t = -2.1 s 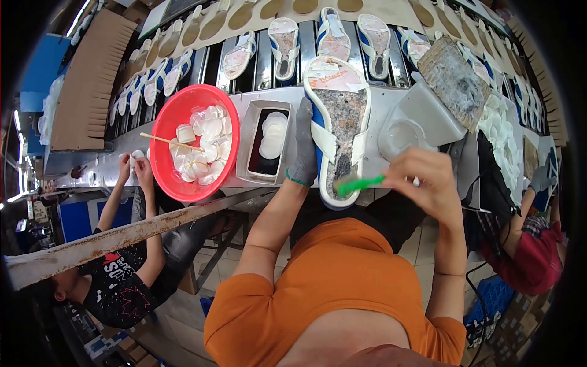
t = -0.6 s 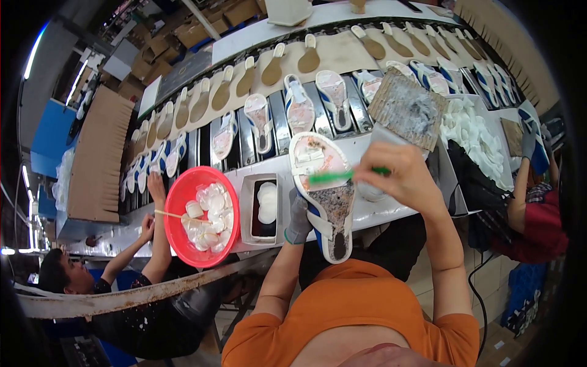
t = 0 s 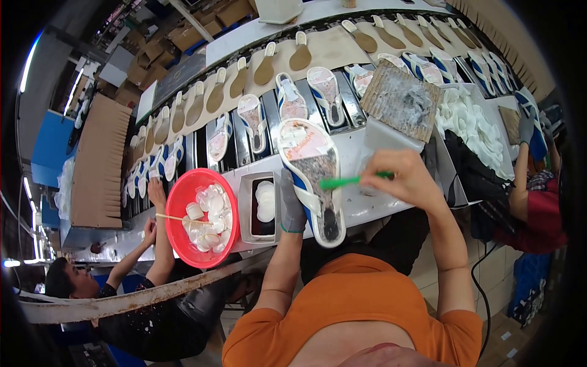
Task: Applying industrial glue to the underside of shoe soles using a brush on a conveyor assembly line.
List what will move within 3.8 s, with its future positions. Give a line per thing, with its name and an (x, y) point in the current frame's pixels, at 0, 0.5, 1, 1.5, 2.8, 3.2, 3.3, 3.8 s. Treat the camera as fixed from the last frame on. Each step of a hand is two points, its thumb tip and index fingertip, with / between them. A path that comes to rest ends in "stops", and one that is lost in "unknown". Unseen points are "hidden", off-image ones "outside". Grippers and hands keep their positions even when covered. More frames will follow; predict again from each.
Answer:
green glue brush: (349, 181) (343, 168) (460, 87) (445, 100) (482, 98) (378, 132) (365, 124) (396, 99)
blue and white wedge sandal: (314, 180) (331, 192) (302, 186) (314, 184) (303, 173) stops
thin white fabric strip: hidden hidden hidden hidden (351, 147) (368, 176) (363, 173) (370, 162)
left hand: (280, 169)/(296, 153) (304, 189)/(323, 172) (272, 180)/(280, 165) (302, 167)/(302, 166) (345, 152)/(351, 145) (356, 174)/(357, 160) (352, 178)/(352, 165) (351, 191)/(353, 190)
right hand: (365, 184)/(373, 179) (360, 165)/(367, 161) (446, 120)/(447, 112) (445, 120)/(452, 118) (467, 115)/(471, 112) (381, 165)/(377, 144) (361, 162)/(363, 154) (382, 132)/(385, 129)

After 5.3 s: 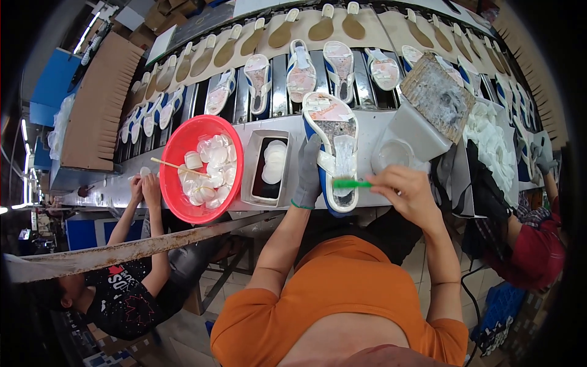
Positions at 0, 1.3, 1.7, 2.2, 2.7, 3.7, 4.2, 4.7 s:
green glue brush: (358, 183) (472, 123) (456, 127) (415, 156) (428, 163) (403, 171) (399, 171) (353, 186)
blue and white wedge sandal: (334, 151) (168, 91) (189, 96) (184, 99) stops
blue and white wedge sandal: (258, 83) (258, 83) (258, 83) (258, 83) (225, 50) (316, 173) (328, 189) (337, 193)
left hand: (315, 139)/(330, 131) (174, 79)/(171, 97) (175, 92)/(178, 93) (237, 50)/(202, 59) (248, 54)/(205, 56) (342, 180)/(324, 149) (347, 199)/(335, 168) (355, 203)/(345, 172)
right hand: (376, 190)/(373, 179) (468, 139)/(465, 126) (452, 146)/(449, 133) (422, 179)/(423, 168) (424, 184)/(421, 174) (411, 185)/(417, 182) (407, 184)/(406, 183) (367, 193)/(366, 189)

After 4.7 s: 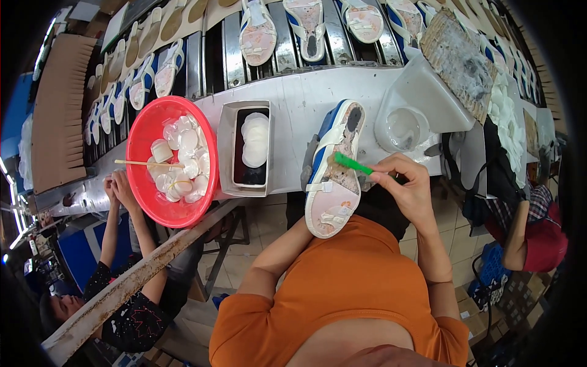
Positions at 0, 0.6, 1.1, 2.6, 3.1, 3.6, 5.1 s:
green glue brush: (358, 166) (367, 136) (371, 117) (333, 198) (343, 169) (361, 146) (406, 133)
blue and white wedge sandal: (335, 169) (335, 169) (335, 169) (340, 154) (330, 139) (318, 112) (372, 160)
left hand: (359, 185)/(344, 146) (360, 183)/(345, 145) (360, 182)/(346, 145) (362, 169)/(349, 133) (349, 162)/(337, 128) (346, 143)/(338, 123) (360, 164)/(361, 130)
right hand: (375, 175)/(374, 170) (383, 145)/(385, 142) (384, 136)/(387, 133) (371, 194)/(374, 187) (359, 198)/(360, 185) (367, 171)/(371, 163) (423, 145)/(425, 139)

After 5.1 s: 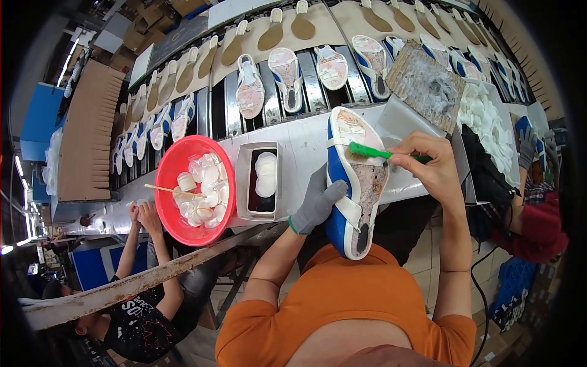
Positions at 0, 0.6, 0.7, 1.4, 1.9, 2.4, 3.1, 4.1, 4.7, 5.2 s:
green glue brush: (378, 153) (383, 159) (383, 161) (371, 219) (368, 186) (369, 178) (350, 212) (343, 177) (355, 167) (409, 156)
blue and white wedge sandal: (357, 182) (358, 183) (358, 182) (343, 174) (338, 162) (338, 161) (345, 185) (304, 160) (331, 172) (326, 170)
left hand: (343, 183)/(349, 159) (341, 179)/(351, 159) (340, 177)/(351, 159) (322, 162)/(335, 152) (315, 149)/(330, 141) (317, 148)/(330, 141) (334, 149)/(355, 156) (272, 161)/(290, 136) (313, 181)/(318, 145) (303, 163)/(324, 147)
right hand: (393, 160)/(395, 156) (398, 163)/(399, 154) (398, 164)/(400, 155) (390, 212)/(397, 204) (385, 196)/(389, 190) (384, 186)/(388, 179) (365, 205)/(368, 189) (368, 180)/(373, 174) (375, 158)/(386, 152) (414, 171)/(422, 166)

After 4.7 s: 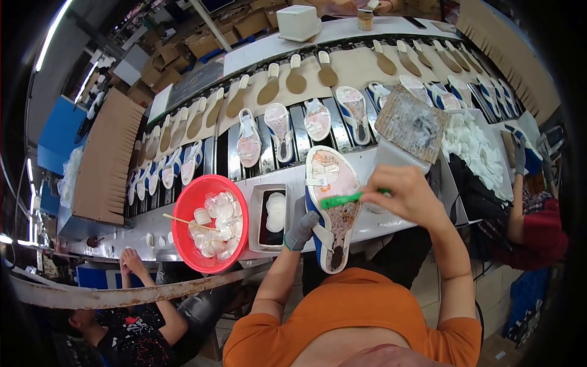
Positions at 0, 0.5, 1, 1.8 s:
green glue brush: (349, 198) (398, 188) (392, 198) (361, 200)
blue and white wedge sandal: (332, 207) (328, 207) (337, 224) (331, 220)
left hand: (316, 214)/(320, 186) (308, 200)/(325, 187) (318, 210)/(333, 203) (311, 205)/(323, 200)
right hand: (364, 190)/(373, 184) (403, 200)/(410, 195) (400, 205)/(399, 208) (377, 211)/(378, 203)

